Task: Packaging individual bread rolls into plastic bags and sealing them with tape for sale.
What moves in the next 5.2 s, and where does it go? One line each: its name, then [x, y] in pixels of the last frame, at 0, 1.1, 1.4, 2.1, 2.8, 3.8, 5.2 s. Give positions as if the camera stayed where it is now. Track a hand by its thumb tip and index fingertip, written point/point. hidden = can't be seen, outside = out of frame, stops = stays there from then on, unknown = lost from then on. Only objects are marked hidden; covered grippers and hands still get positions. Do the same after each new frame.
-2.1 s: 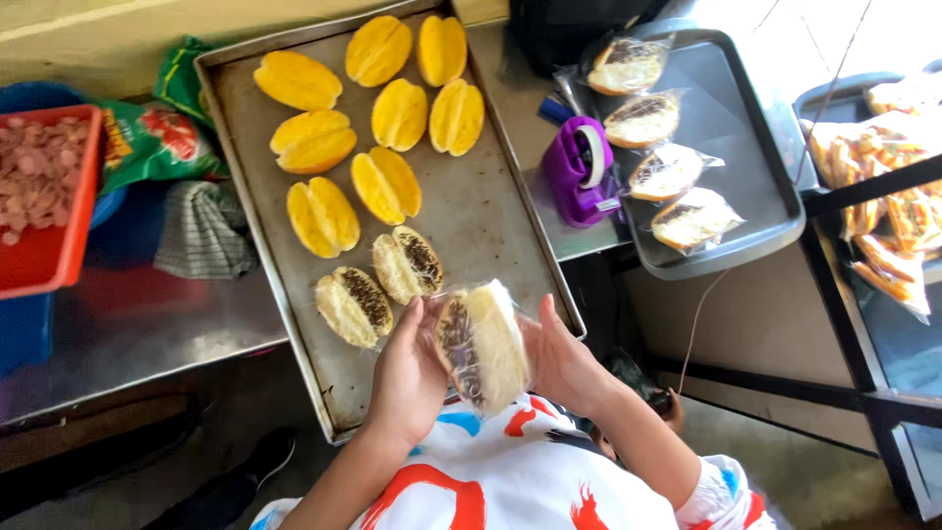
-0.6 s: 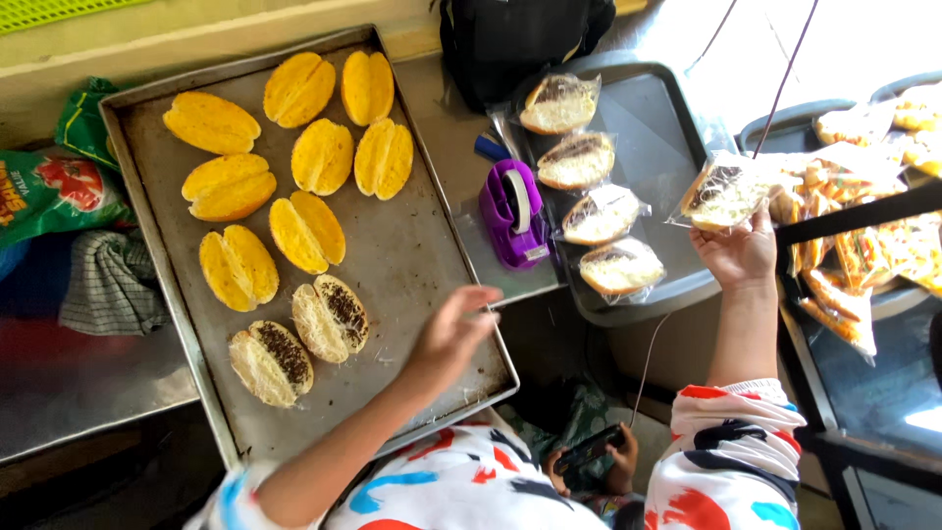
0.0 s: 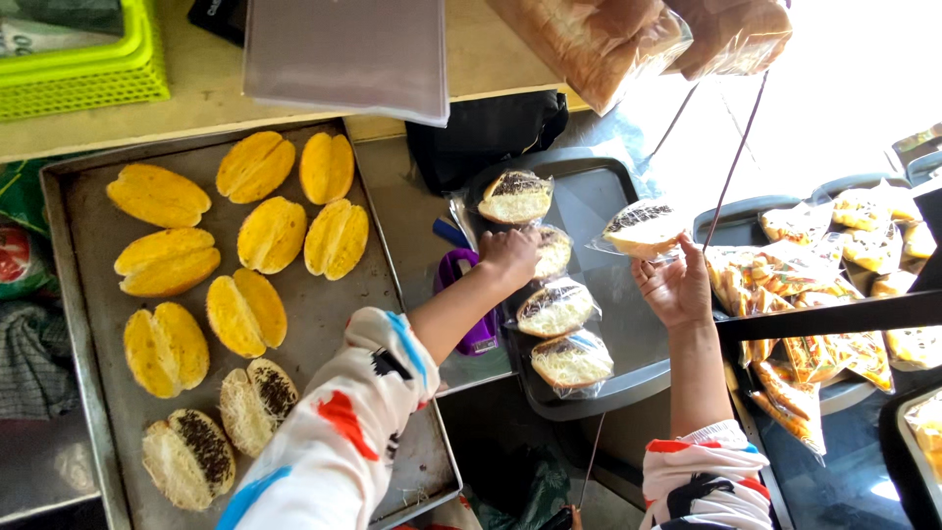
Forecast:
bagged chocolate sprinkle roll: [645, 228] [616, 164] [555, 201] [541, 220] stops
clear plastic bag: hidden hidden hidden hidden hidden [189, 519] outside
left hand: [537, 259]/[527, 245] [507, 216]/[520, 202] [497, 204]/[512, 185] [338, 318]/[334, 291] outside/[70, 526] outside outside/[139, 527]
right hand: [685, 232]/[661, 231] [654, 178]/[633, 161] [589, 211]/[593, 183] [436, 274]/[446, 236] [391, 103]/[411, 96] outside/[219, 513] [256, 516]/outside

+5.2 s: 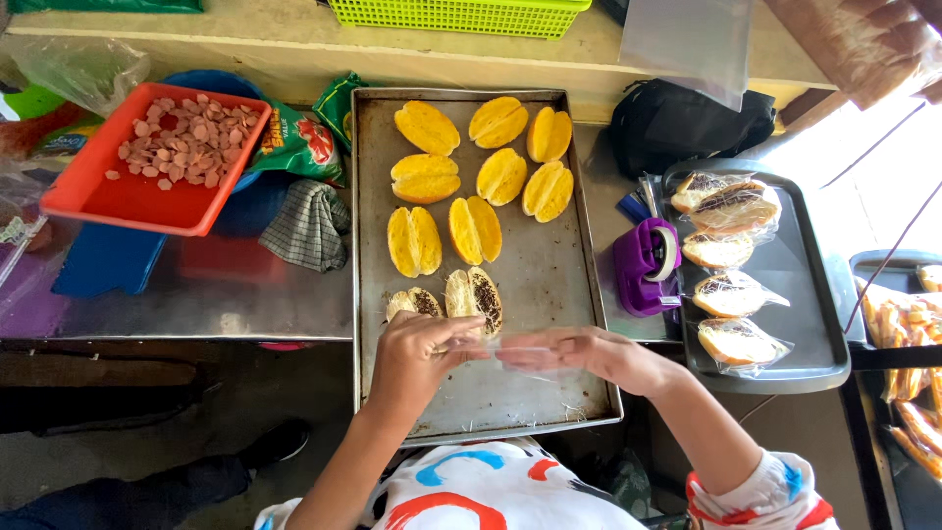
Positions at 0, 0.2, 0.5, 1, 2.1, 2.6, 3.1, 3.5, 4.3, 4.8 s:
clear plastic bag: [508, 356] [514, 363] [547, 398] [522, 395] [361, 343] [357, 335] [393, 324] [460, 334] [474, 347] [478, 290]
yellow split bread roll: [474, 230] [474, 230] [474, 230] [474, 230] [479, 231] [483, 224] [525, 252] [496, 320] [465, 349] [464, 311]
left hand: [491, 342]/[483, 320] [496, 352]/[495, 330] [529, 394]/[527, 368] [484, 414]/[483, 386] [314, 367]/[337, 342] [309, 359]/[335, 332] [351, 338]/[369, 314] [411, 343]/[427, 314] [427, 349]/[444, 316] [474, 388]/[438, 305]
right hand: [561, 336]/[503, 336] [542, 366]/[489, 357] [522, 392]/[495, 385] [496, 370]/[454, 381] [498, 251]/[503, 248] [515, 230]/[507, 233] [571, 236]/[550, 243] [539, 284]/[519, 290] [531, 319]/[508, 305] [546, 270]/[499, 278]

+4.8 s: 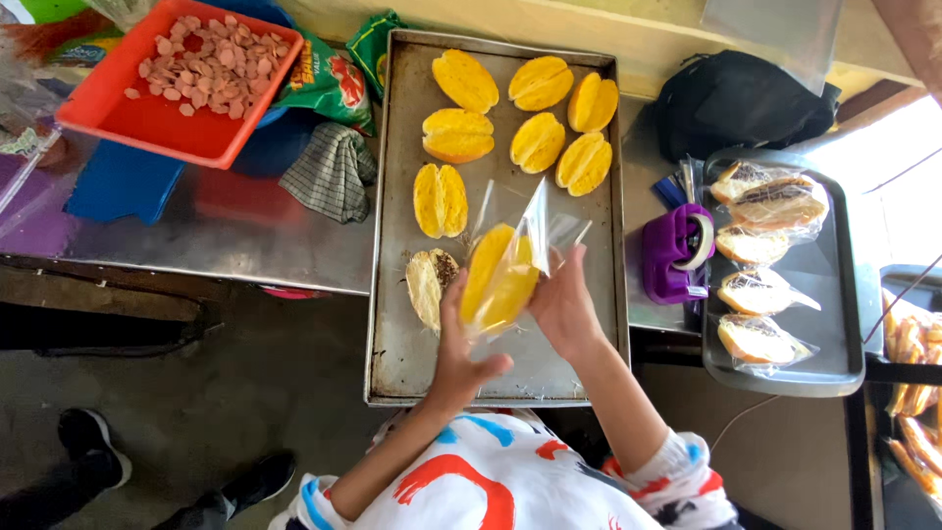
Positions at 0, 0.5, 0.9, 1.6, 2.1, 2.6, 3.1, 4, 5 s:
clear plastic bag: [512, 258] [513, 289] [514, 286] [509, 292] [509, 294] [516, 309] [522, 306] [519, 385] [523, 383]
yellow split bread roll: [497, 278] [512, 309] [518, 305] [512, 317] [510, 313] [508, 317] [516, 324] [521, 392] [533, 381]
left hand: [503, 358]/[467, 269] [472, 253]/[489, 242] [495, 257]/[505, 241] [507, 268]/[510, 257] [477, 253]/[501, 267] [496, 261]/[506, 257] [515, 277]/[522, 285] [519, 344]/[514, 350] [512, 325]/[502, 336]
right hand: [585, 246]/[532, 248] [549, 240]/[529, 251] [571, 240]/[555, 251] [540, 254]/[527, 255] [545, 248]/[540, 255] [543, 250]/[540, 249] [543, 251]/[555, 231] [545, 336]/[537, 350] [682, 273]/[689, 272]

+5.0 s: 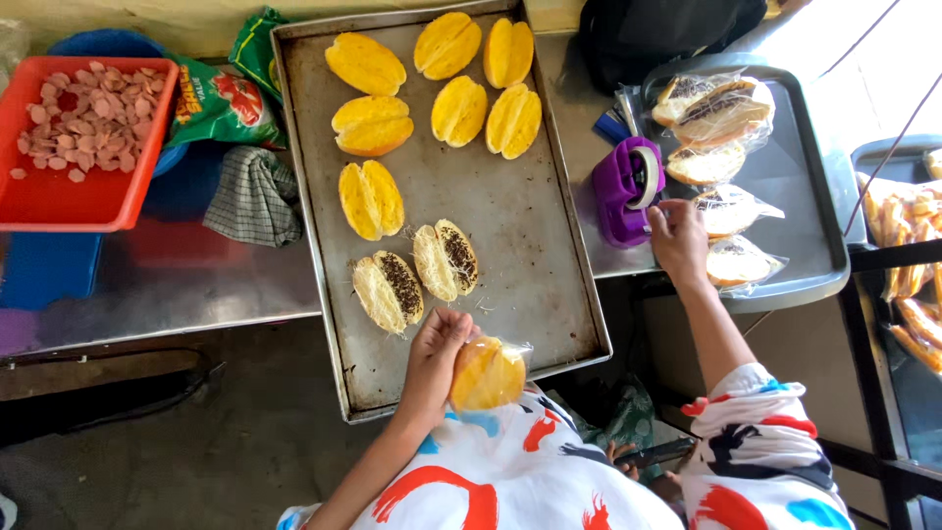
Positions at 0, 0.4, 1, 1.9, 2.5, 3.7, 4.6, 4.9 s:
clear plastic bag: [490, 371] [481, 361] [487, 407] [505, 472] [621, 351] hidden hidden [815, 239]
yellow split bread roll: [487, 374] [480, 361] [490, 396] [502, 472] [624, 351] hidden hidden [810, 240]
clear plastic bag: hidden hidden hidden hidden hidden hidden [508, 54] [515, 287]
left hand: [466, 315]/[460, 328] [449, 301]/[445, 314] [457, 315]/[458, 336] [514, 373]/[505, 393] [584, 281]/[593, 271] [387, 296]/[395, 274] [436, 307]/[374, 256] [497, 307]/[490, 250]
right hand: [645, 211]/[654, 207] [673, 223]/[672, 232] [639, 254]/[638, 266] [523, 456]/[531, 442] [683, 302]/[623, 316] outside [626, 124]/[593, 125] [574, 269]/[539, 284]

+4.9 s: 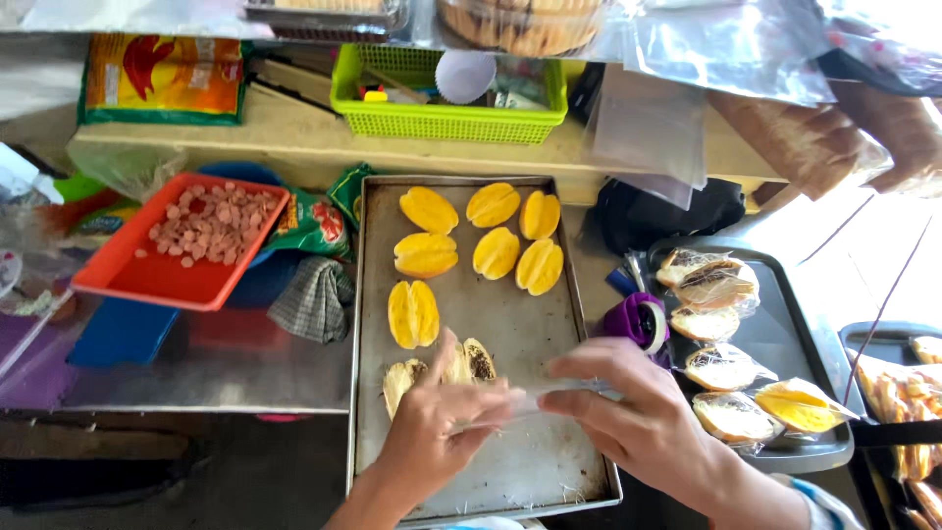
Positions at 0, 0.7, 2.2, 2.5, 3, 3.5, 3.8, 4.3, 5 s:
clear plastic bag: [527, 402] [526, 436] [366, 420] [353, 417] [370, 408] [415, 392] [455, 395] [468, 409] [456, 405]
chocolate sprinkle and cheese roll: [473, 362] [473, 362] [473, 362] [471, 373] [489, 347] [502, 342] [472, 381] [441, 418] [424, 424]
left hand: [510, 418]/[509, 370] [516, 446]/[515, 390] [332, 437]/[347, 404] [304, 442]/[322, 408] [328, 426]/[343, 393] [372, 413]/[383, 370] [409, 413]/[416, 369] [428, 419]/[436, 376] [412, 420]/[428, 378]
right hand: [574, 392]/[546, 401] [532, 427]/[495, 428] [513, 409]/[506, 403] [500, 395]/[498, 395] [533, 357]/[528, 354] [560, 326]/[543, 330] [525, 344]/[508, 351] [516, 396]/[483, 368] [517, 359]/[516, 368]

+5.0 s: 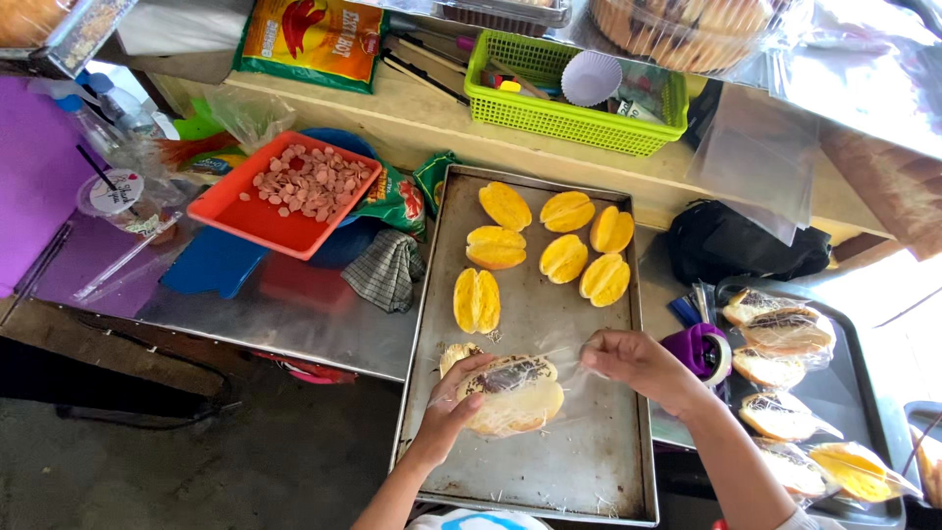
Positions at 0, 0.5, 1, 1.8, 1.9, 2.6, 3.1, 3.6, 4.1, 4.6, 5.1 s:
clear plastic bag: [518, 390] [528, 353] [525, 386] [519, 397] [518, 400] [519, 401] [521, 413] [520, 425] [515, 458] [519, 476] [534, 488]
chocolate sprinkle and cheese roll: [509, 395] [521, 367] [521, 397] [517, 411] [514, 413] [517, 415] [518, 425] [516, 440] [513, 467] [516, 482] [532, 491]
left hand: [480, 393]/[493, 359] [500, 430]/[498, 349] [508, 342]/[513, 327] [504, 349]/[517, 344] [506, 352]/[518, 346] [480, 345]/[513, 356] [507, 354]/[523, 363] [518, 374]/[523, 382] [519, 405]/[526, 397] [527, 425]/[517, 437] [536, 438]/[531, 448]
right hand: [584, 358]/[580, 367] [602, 344]/[565, 327] [550, 330]/[535, 328] [544, 334]/[525, 345] [536, 349]/[529, 344] [542, 345]/[531, 347] [536, 353]/[528, 350] [536, 356]/[541, 337] [528, 401]/[522, 384] [539, 419]/[538, 428] [555, 447]/[538, 463]

